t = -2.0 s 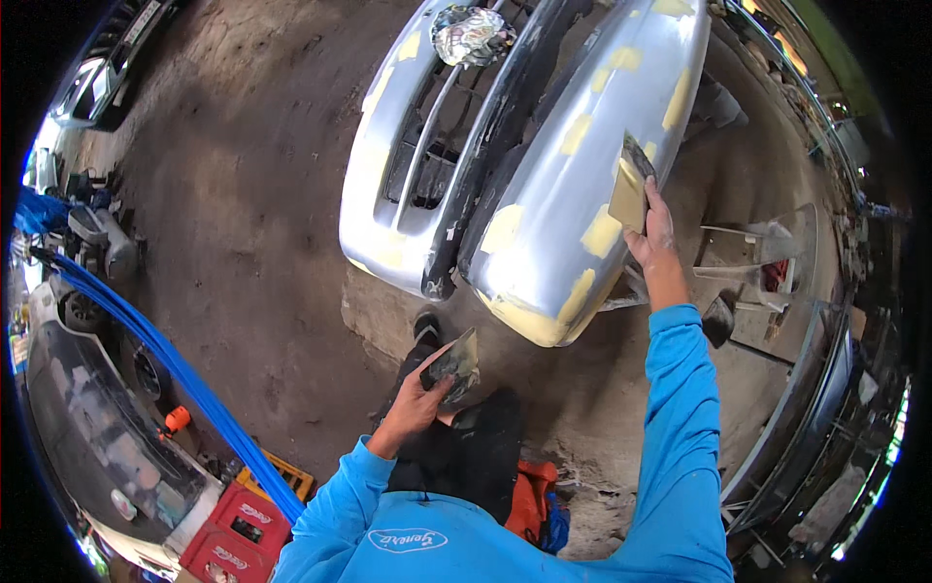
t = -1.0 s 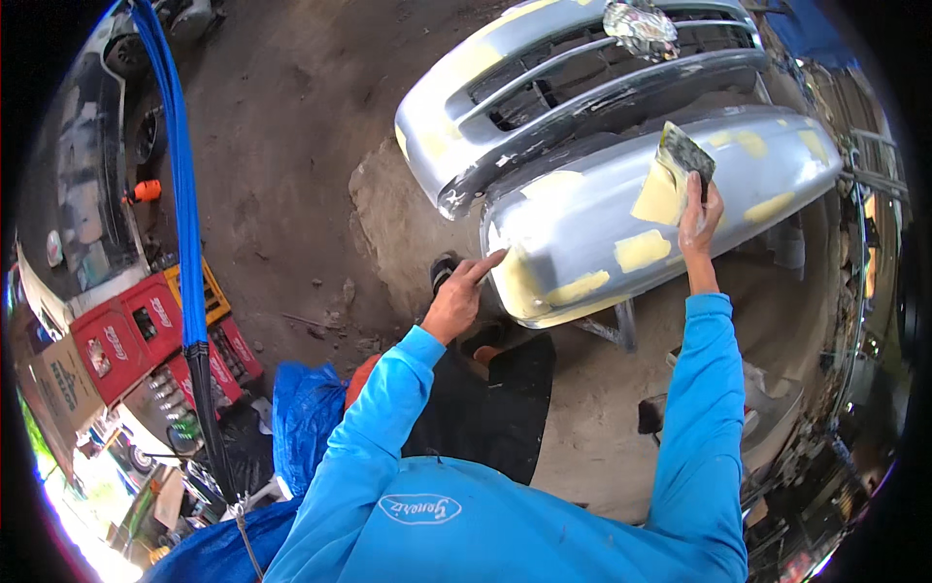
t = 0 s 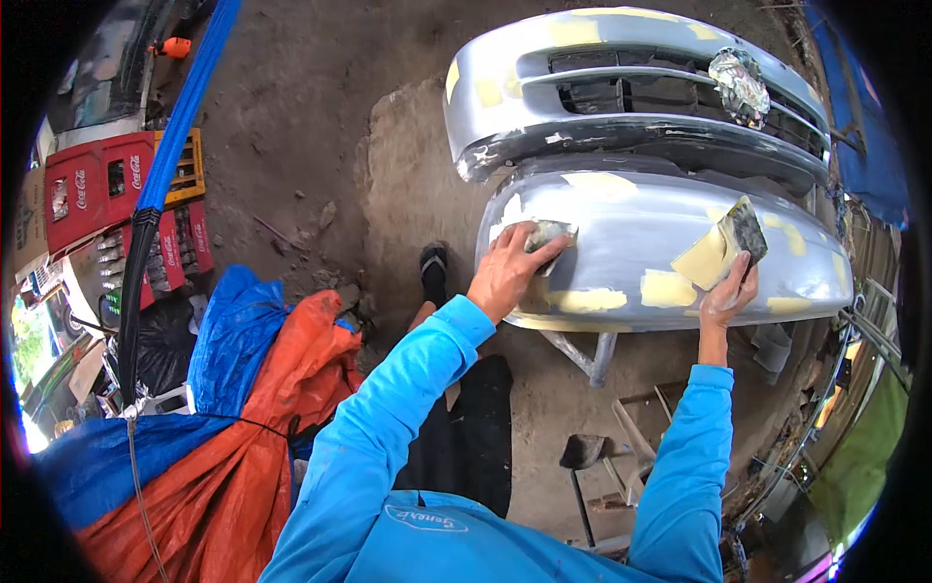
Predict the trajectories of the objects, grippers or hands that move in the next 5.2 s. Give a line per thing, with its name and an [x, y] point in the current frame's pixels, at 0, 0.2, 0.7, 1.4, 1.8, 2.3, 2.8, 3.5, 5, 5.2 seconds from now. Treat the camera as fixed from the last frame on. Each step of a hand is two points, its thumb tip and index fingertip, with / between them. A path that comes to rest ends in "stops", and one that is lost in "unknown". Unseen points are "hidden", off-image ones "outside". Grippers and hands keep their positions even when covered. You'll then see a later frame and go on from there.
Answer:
dark stained putty spreader: [549, 242] [546, 250] [552, 246] [550, 240] [546, 236] [550, 235] [547, 288] [537, 385] [535, 282] [533, 264]
wide scraper loaded with yellow putty: [722, 245] [724, 250] [725, 250] [726, 246] [726, 247] [727, 246] [726, 246] [578, 344] [718, 252] [716, 254]
left hand: [514, 262]/[569, 238] [510, 270]/[566, 243] [521, 269]/[570, 241] [516, 260]/[569, 232] [514, 259]/[566, 230] [518, 258]/[567, 227] [522, 309]/[574, 285] [522, 423]/[550, 431] [520, 307]/[563, 284] [515, 286]/[561, 262]
right hand: [746, 252]/[737, 240] [751, 256]/[741, 244] [748, 255]/[741, 243] [750, 253]/[741, 239] [752, 255]/[744, 241] [751, 256]/[743, 242] [754, 255]/[743, 242] [594, 346]/[578, 328] [740, 264]/[743, 250] [740, 266]/[743, 253]

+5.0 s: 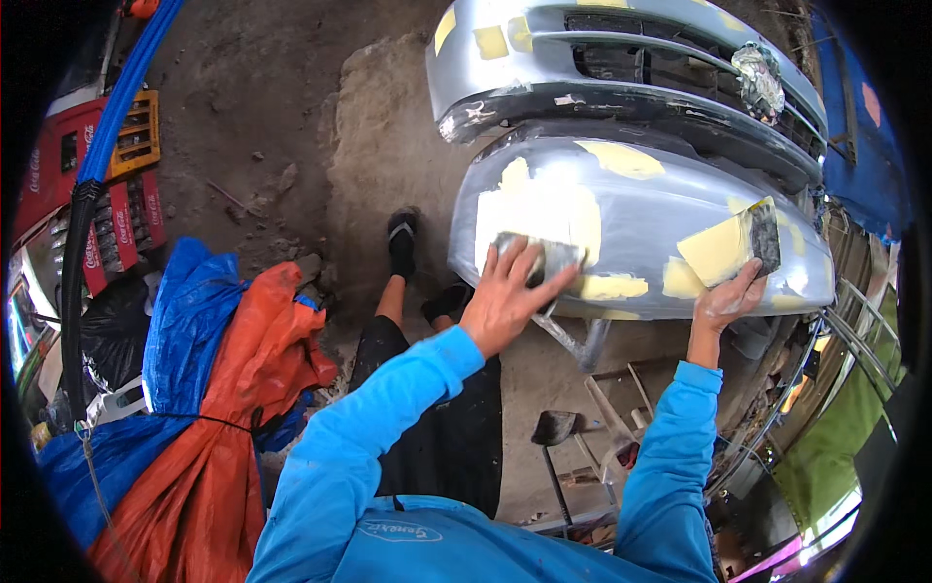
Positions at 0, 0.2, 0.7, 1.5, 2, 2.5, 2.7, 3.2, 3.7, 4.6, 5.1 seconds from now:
dark stained putty spreader: [540, 262] [544, 243] [562, 219] [549, 275] [554, 372] [496, 322] [516, 351] [506, 187] [529, 229] [534, 189] [523, 287]
wide scraper loaded with yellow putty: [731, 245] [730, 247] [729, 250] [726, 243] [587, 308] [581, 295] [665, 272] [745, 263] stops
left hand: [520, 290]/[575, 267] [519, 266]/[579, 242] [533, 240]/[590, 213] [528, 299]/[583, 280] [535, 416]/[585, 435] [500, 362]/[554, 341] [480, 366]/[533, 356] [499, 203]/[526, 179] [507, 258]/[543, 218] [508, 206]/[552, 180] [506, 310]/[544, 286]
right hand: [755, 261]/[755, 246] [756, 263]/[755, 249] [757, 263]/[749, 249] [753, 259]/[746, 244] [613, 311]/[603, 283] [606, 281]/[600, 257] [704, 273]/[697, 250] [768, 277]/[766, 262] stops

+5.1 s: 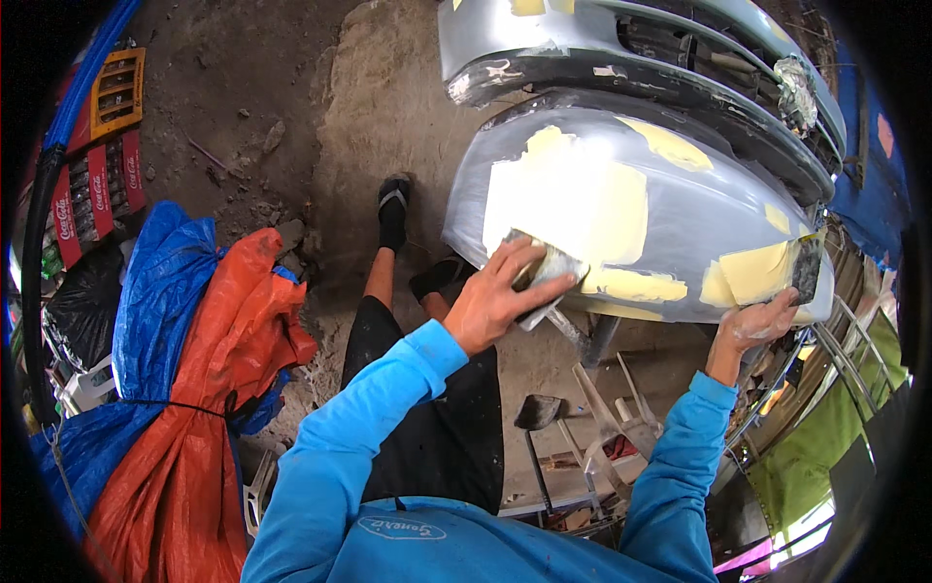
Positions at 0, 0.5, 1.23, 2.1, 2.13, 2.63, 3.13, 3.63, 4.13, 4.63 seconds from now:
dark stained putty spreader: [542, 274] [596, 158] [584, 254] [515, 145] [514, 144] [521, 171] [510, 275] [529, 141] [535, 225] [502, 247]
wide scraper loaded with yellow putty: [769, 273] [766, 269] [759, 266] [781, 280] stops
left hand: [518, 297]/[569, 276] [549, 163]/[624, 148] [558, 265]/[627, 245] [504, 158]/[534, 129] [505, 158]/[535, 129] [505, 187]/[531, 160] [496, 291]/[518, 260] [518, 158]/[549, 129] [515, 246]/[550, 203] [483, 269]/[519, 235]

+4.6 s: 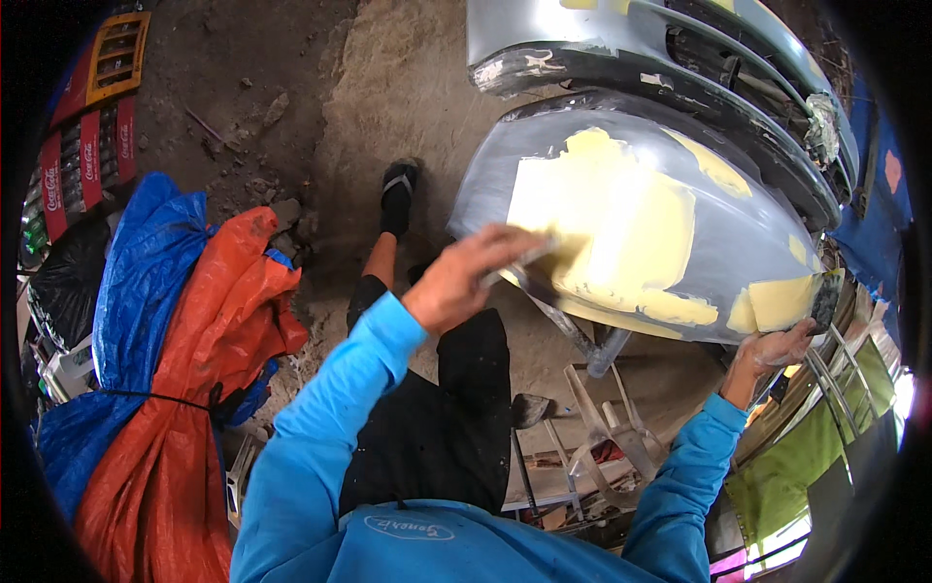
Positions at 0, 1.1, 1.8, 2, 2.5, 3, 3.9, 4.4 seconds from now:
dark stained putty spreader: [530, 251] [537, 287] [542, 184] [534, 233] [519, 175] [531, 264] [516, 226] [508, 179]
wide scraper loaded with yellow putty: [794, 302] [793, 303] [800, 306] [802, 304] [802, 302] [803, 304] stops
left hand: [505, 272]/[551, 240] [511, 298]/[568, 281] [527, 202]/[553, 174] [518, 251]/[544, 215] [510, 188]/[536, 164] [514, 283]/[546, 254] [504, 241]/[525, 213] [501, 194]/[523, 171]

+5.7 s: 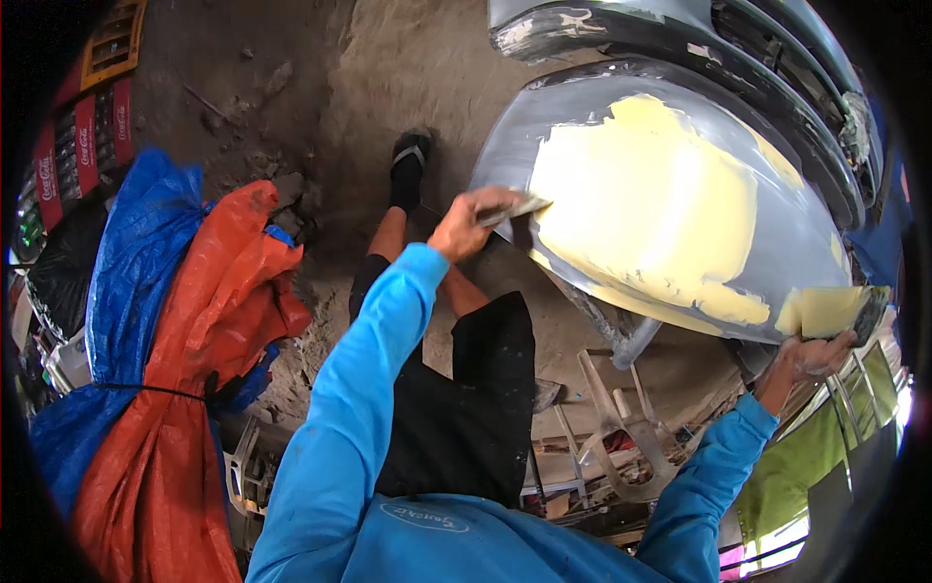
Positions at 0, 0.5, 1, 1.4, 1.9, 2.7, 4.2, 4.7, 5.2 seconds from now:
dark stained putty spreader: [511, 210] [531, 421] [591, 530] [588, 519] [650, 524] [691, 516] [802, 394] [811, 392] [796, 319]
wide scraper loaded with yellow putty: [840, 313] [760, 354] [613, 467] [595, 504] [661, 472] [699, 488] [731, 412] [723, 412] [716, 410]
left hand: [501, 216]/[521, 199] [515, 429]/[549, 422] [553, 577]/[596, 533] [552, 543]/[603, 527] [618, 549]/[651, 527] [670, 531]/[692, 517] [805, 410]/[811, 372] [801, 394]/[823, 382] [770, 330]/[804, 320]
right hand: [849, 332]/[838, 315] [786, 375]/[781, 346] [622, 482]/[611, 450] [613, 510]/[604, 492] [661, 483]/[663, 466] [702, 496]/[694, 485] [740, 420]/[733, 407] [733, 420]/[724, 409] [727, 418]/[718, 406]

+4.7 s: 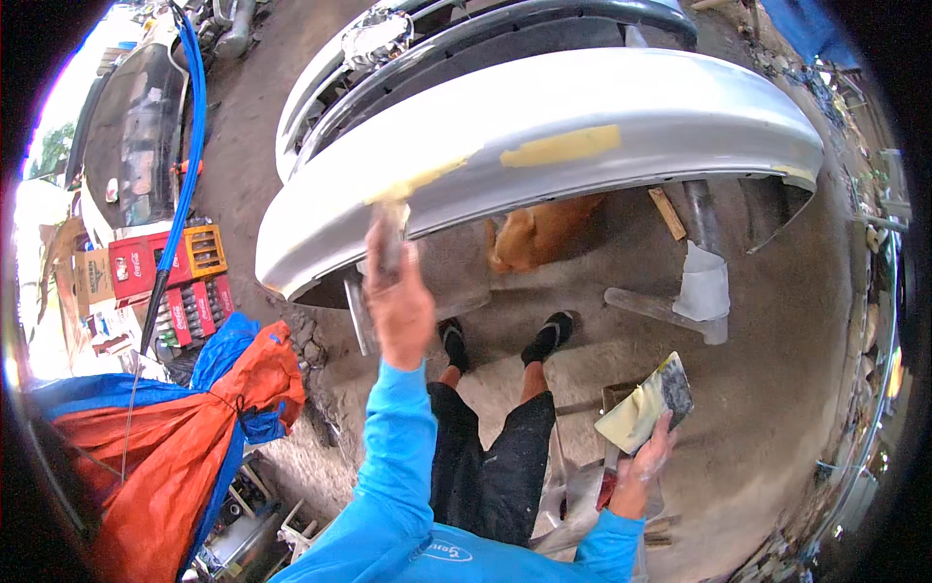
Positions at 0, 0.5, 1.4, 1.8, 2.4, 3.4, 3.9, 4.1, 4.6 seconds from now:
dark stained putty spreader: [390, 236] [448, 198] [460, 215] [442, 183] [461, 170] [467, 224] [422, 178] [427, 195] [424, 216]
left hand: [410, 254]/[387, 207] [459, 238]/[474, 183] [466, 249]/[482, 197] [428, 201]/[442, 163] [438, 196]/[457, 156] [463, 250]/[476, 208] [404, 201]/[421, 164] [421, 221]/[432, 176] [427, 243]/[438, 196]

